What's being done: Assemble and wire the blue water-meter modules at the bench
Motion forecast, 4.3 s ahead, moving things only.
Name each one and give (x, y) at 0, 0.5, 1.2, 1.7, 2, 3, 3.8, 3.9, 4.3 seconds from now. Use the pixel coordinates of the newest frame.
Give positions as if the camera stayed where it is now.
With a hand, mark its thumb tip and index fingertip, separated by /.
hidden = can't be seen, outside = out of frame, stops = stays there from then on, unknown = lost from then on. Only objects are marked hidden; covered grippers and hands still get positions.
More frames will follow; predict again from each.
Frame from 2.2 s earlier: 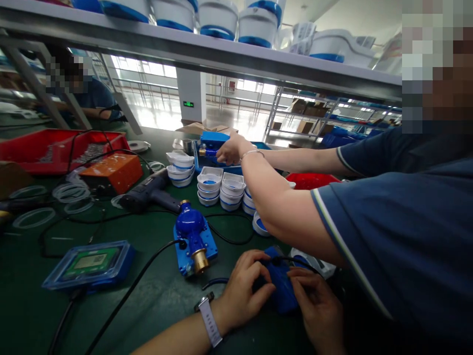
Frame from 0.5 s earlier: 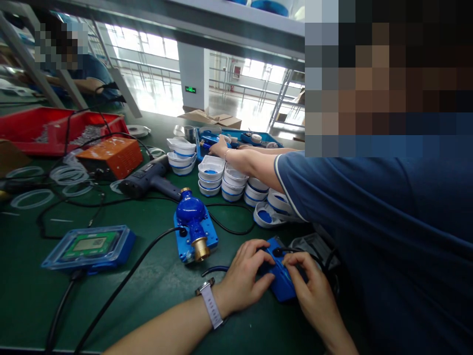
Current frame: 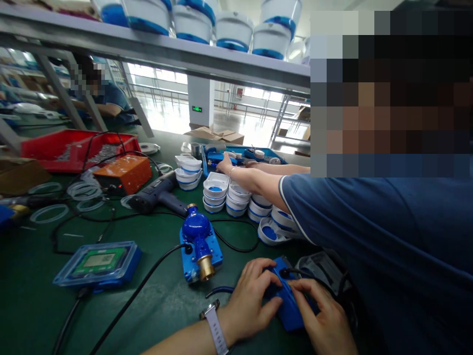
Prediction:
blue module box with black cable: (287, 295) (285, 295) (285, 294) (281, 282) (279, 285) (283, 291) stops
left hand: (277, 302)/(281, 286) (283, 301)/(285, 286) (281, 294)/(282, 283) (295, 315)/(286, 300) (287, 302)/(282, 306) (276, 295)/(279, 298) (281, 300)/(288, 286) (282, 295)/(286, 293) (283, 295)/(285, 300)
right hand: (298, 285)/(291, 289) (295, 297)/(287, 279) (296, 296)/(291, 276) (294, 307)/(282, 283) (292, 304)/(280, 291) (292, 299)/(285, 299) (295, 291)/(289, 290) (292, 293)/(289, 294) (295, 294)/(292, 299)

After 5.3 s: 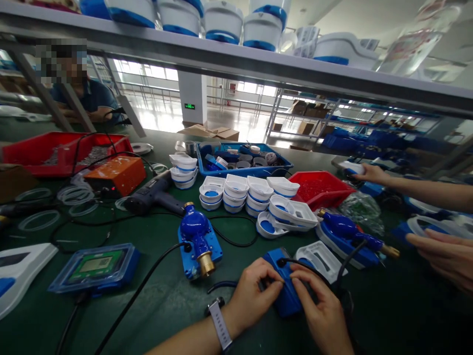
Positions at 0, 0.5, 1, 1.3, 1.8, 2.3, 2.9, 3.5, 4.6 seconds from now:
left hand: (281, 283)/(283, 286) (278, 288)/(281, 272) (278, 287)/(283, 272) (278, 287)/(284, 273) (278, 288)/(283, 273) (278, 287)/(283, 272) (281, 288)/(283, 276) (281, 285)/(280, 287) (280, 293)/(280, 269)

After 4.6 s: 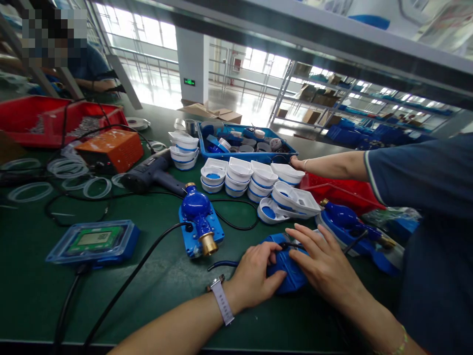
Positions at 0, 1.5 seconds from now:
left hand: (280, 274)/(282, 252) (281, 255)/(279, 261)

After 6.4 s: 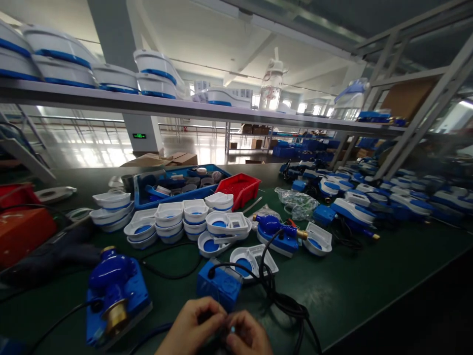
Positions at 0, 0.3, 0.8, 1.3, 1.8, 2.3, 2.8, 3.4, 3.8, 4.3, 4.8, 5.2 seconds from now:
left hand: (228, 313)/(223, 325) (216, 306)/(212, 319) (215, 315)/(213, 321) (221, 320)/(217, 322) (224, 318)/(221, 323) (227, 322)/(220, 328) (226, 322)/(225, 325) (218, 327)/(219, 323) (212, 324)/(214, 327) (223, 325)/(223, 333) (222, 324)/(225, 331) (222, 328)/(227, 336)

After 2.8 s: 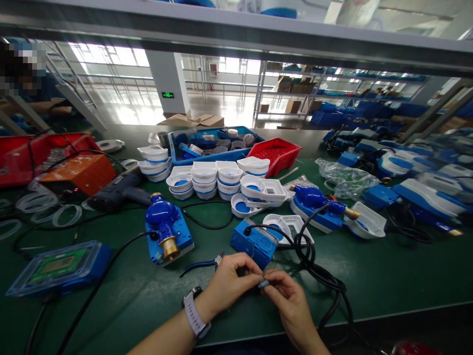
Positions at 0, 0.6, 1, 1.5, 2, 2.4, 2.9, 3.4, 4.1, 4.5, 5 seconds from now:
left hand: (263, 275)/(261, 278) (256, 278)/(256, 275) (252, 275)/(252, 277) (260, 277)/(260, 283) (258, 276)/(262, 282) (260, 279)/(263, 286) (256, 277)/(262, 282) (257, 274)/(261, 278) (257, 275)/(260, 277) stops

